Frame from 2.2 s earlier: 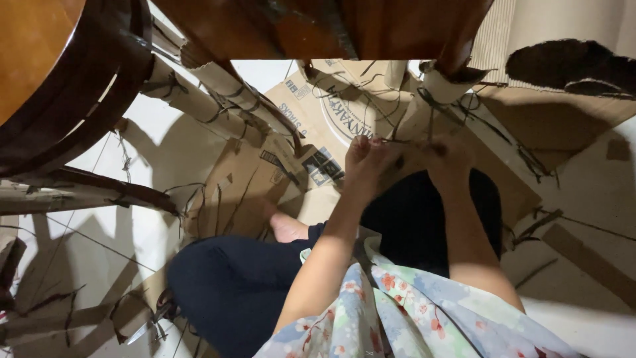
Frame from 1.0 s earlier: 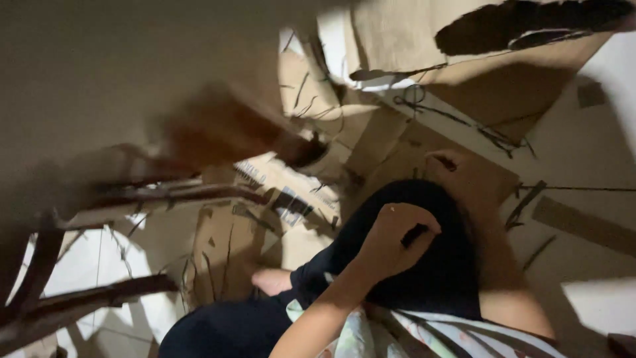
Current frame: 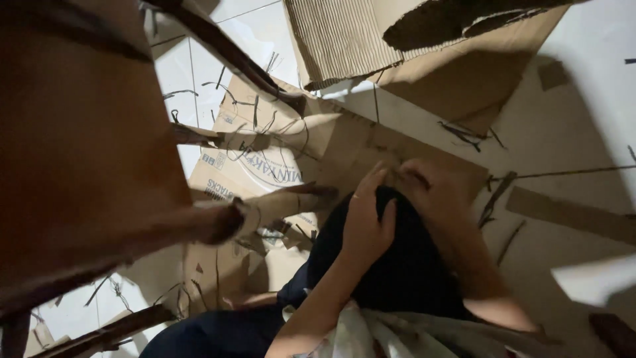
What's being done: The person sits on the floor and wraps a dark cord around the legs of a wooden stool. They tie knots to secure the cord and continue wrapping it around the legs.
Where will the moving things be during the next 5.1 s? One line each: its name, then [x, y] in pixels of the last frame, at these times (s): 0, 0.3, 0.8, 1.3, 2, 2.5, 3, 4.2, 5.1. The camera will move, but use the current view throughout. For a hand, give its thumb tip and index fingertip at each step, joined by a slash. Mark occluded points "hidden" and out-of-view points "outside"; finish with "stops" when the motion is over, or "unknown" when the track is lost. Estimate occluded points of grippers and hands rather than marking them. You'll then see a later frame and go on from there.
dark cord strip: [511, 242] [511, 242] [511, 242] [480, 264] [415, 216] [306, 280] [240, 293] outside [209, 327]
looped dark cord: [394, 169] [383, 176] [383, 176] [383, 176] [383, 176] hidden hidden hidden hidden
left hand: [390, 198]/[384, 171] [398, 227]/[403, 206] [395, 227]/[405, 224] [399, 224]/[411, 223] [384, 252]/[400, 246] [296, 286]/[307, 274] [271, 308]/[262, 300] outside outside
right hand: [396, 172]/[397, 172] [404, 193]/[409, 191] [513, 214]/[510, 216] [486, 246]/[490, 253] [408, 213]/[413, 216] [304, 274]/[308, 269] [241, 286]/[231, 278] outside [257, 281]/[257, 273]

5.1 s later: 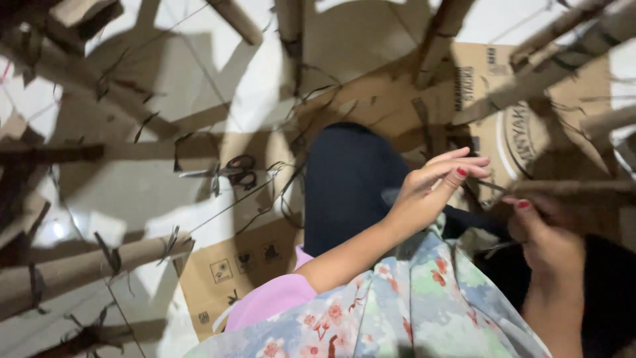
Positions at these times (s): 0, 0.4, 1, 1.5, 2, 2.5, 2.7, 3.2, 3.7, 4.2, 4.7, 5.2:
dark cord strip: [490, 185] [571, 226] [620, 208] [587, 194] [571, 201] [562, 196] [528, 183] [516, 168] [532, 169] [508, 166] stops
left hand: [460, 170]/[485, 176] [533, 202]/[544, 210] [534, 204]/[546, 202] [524, 195]/[560, 170] [566, 215]/[561, 181] [588, 180]/[563, 185] [522, 182]/[515, 170] [490, 168]/[505, 150] [491, 173]/[498, 158] [488, 172]/[497, 174] [494, 167]/[496, 152] [497, 169]/[497, 149]
right hand: [518, 201]/[513, 194] [610, 246]/[602, 244] outside outside [576, 204]/[576, 210] [567, 185]/[564, 207] [557, 183]/[554, 205] [525, 160]/[540, 190] [619, 188]/[598, 198] [500, 175]/[503, 187] [511, 168]/[519, 189] [504, 163]/[534, 185]

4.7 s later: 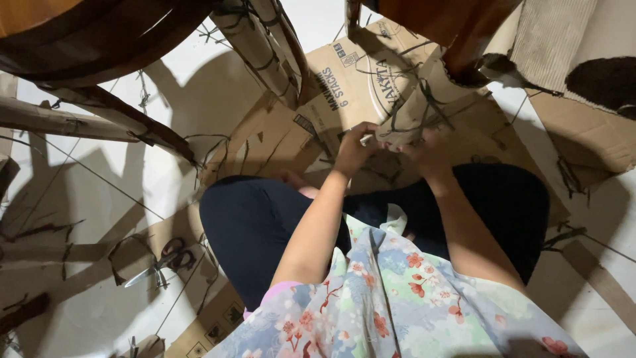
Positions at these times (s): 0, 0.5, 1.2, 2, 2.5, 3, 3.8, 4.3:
dark cord strip: [394, 134] [393, 134] [396, 135] [395, 144] [401, 147] [404, 144] [400, 148] [398, 148]
left hand: [384, 142]/[379, 129] [388, 142]/[379, 126] [371, 118]/[376, 106] [386, 156]/[385, 152] [398, 151]/[400, 149] [403, 152]/[409, 151] [399, 156]/[405, 156] [395, 154]/[401, 153]
right hand: [400, 135]/[415, 150] [384, 137]/[417, 143] [388, 147]/[392, 124] [403, 140]/[423, 154] [418, 141]/[420, 151] [411, 153]/[413, 151] [410, 150]/[411, 145] [402, 151]/[406, 155]

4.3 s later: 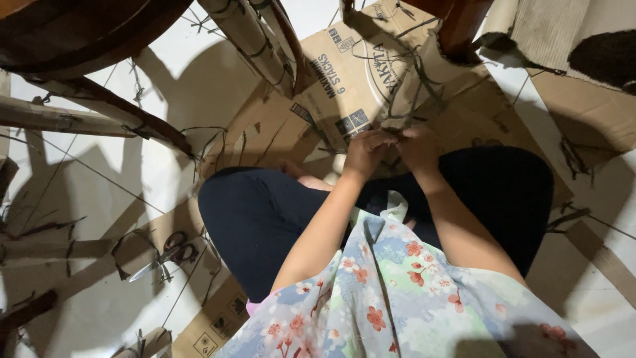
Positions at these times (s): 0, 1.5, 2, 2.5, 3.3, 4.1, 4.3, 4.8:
dark cord strip: [394, 133] [383, 143] [381, 134] [383, 135] [391, 132] [395, 137] stops
left hand: [391, 139]/[396, 138] [372, 136]/[373, 132] [366, 127]/[365, 125] [358, 120]/[357, 119] [385, 133]/[384, 135] [392, 140]/[388, 135] stops
right hand: [399, 136]/[402, 140] [401, 146]/[397, 150] [384, 152]/[369, 141] [402, 143]/[398, 143] [401, 139]/[401, 145] [402, 143]/[404, 148] [399, 146]/[401, 149] [392, 148]/[394, 148]

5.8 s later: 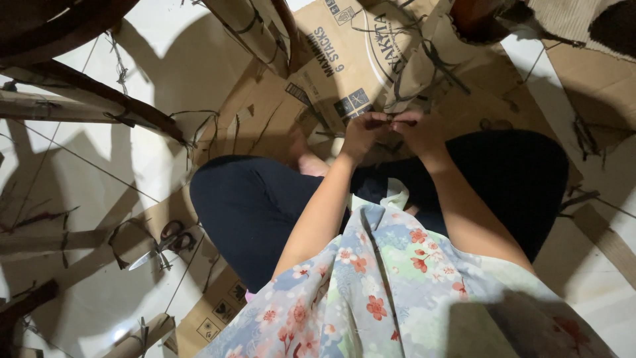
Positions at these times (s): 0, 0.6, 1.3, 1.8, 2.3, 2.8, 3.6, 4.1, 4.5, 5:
dark cord strip: [391, 118] [392, 118] [390, 120] [390, 120] [389, 120] [391, 119] [384, 114] [367, 120] [357, 122] [356, 127]
left hand: [391, 127]/[389, 116] [386, 120]/[387, 118] [388, 122]/[384, 122] [389, 124]/[387, 125] [386, 123]/[384, 121] [392, 122]/[390, 116] [356, 104]/[353, 101] [341, 114]/[346, 107] [335, 113]/[340, 104] [323, 101]/[319, 91]
right hand: [392, 123]/[393, 117] [391, 126]/[394, 120] [391, 120]/[391, 123] [392, 118]/[393, 120] [394, 121]/[399, 116] [394, 123]/[400, 118] [411, 118]/[417, 107] [367, 129]/[371, 144] [359, 126]/[356, 128] [352, 132]/[354, 129]

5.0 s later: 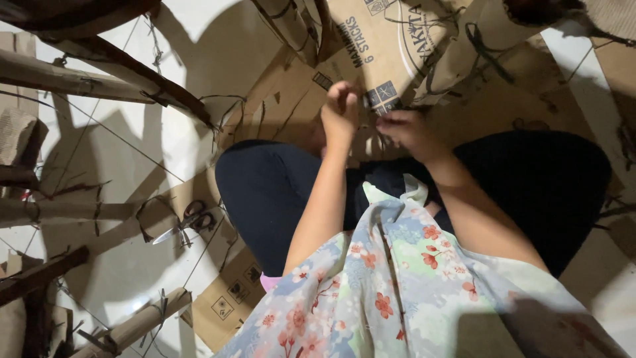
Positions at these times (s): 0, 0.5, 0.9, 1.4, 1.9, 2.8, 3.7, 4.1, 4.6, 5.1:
dark cord strip: [382, 121] [402, 102] [401, 101] [397, 105] [404, 110] [406, 125] [422, 124] [427, 126] [426, 127] [421, 131]
left hand: [350, 93]/[347, 83] [407, 133]/[407, 128] [402, 135]/[401, 125] [399, 103]/[401, 107] [406, 116]/[402, 100] [396, 152]/[401, 140] [420, 135]/[422, 125] [425, 131]/[429, 126] [421, 132]/[421, 126] [414, 134]/[419, 122]
right hand: [377, 127]/[380, 124] [407, 113]/[412, 125] [389, 117]/[398, 114] [396, 123]/[399, 118] [416, 107]/[413, 99] [388, 160]/[393, 157] [419, 136]/[416, 139] [430, 137]/[436, 139] [429, 131]/[429, 129] [431, 131]/[428, 129]

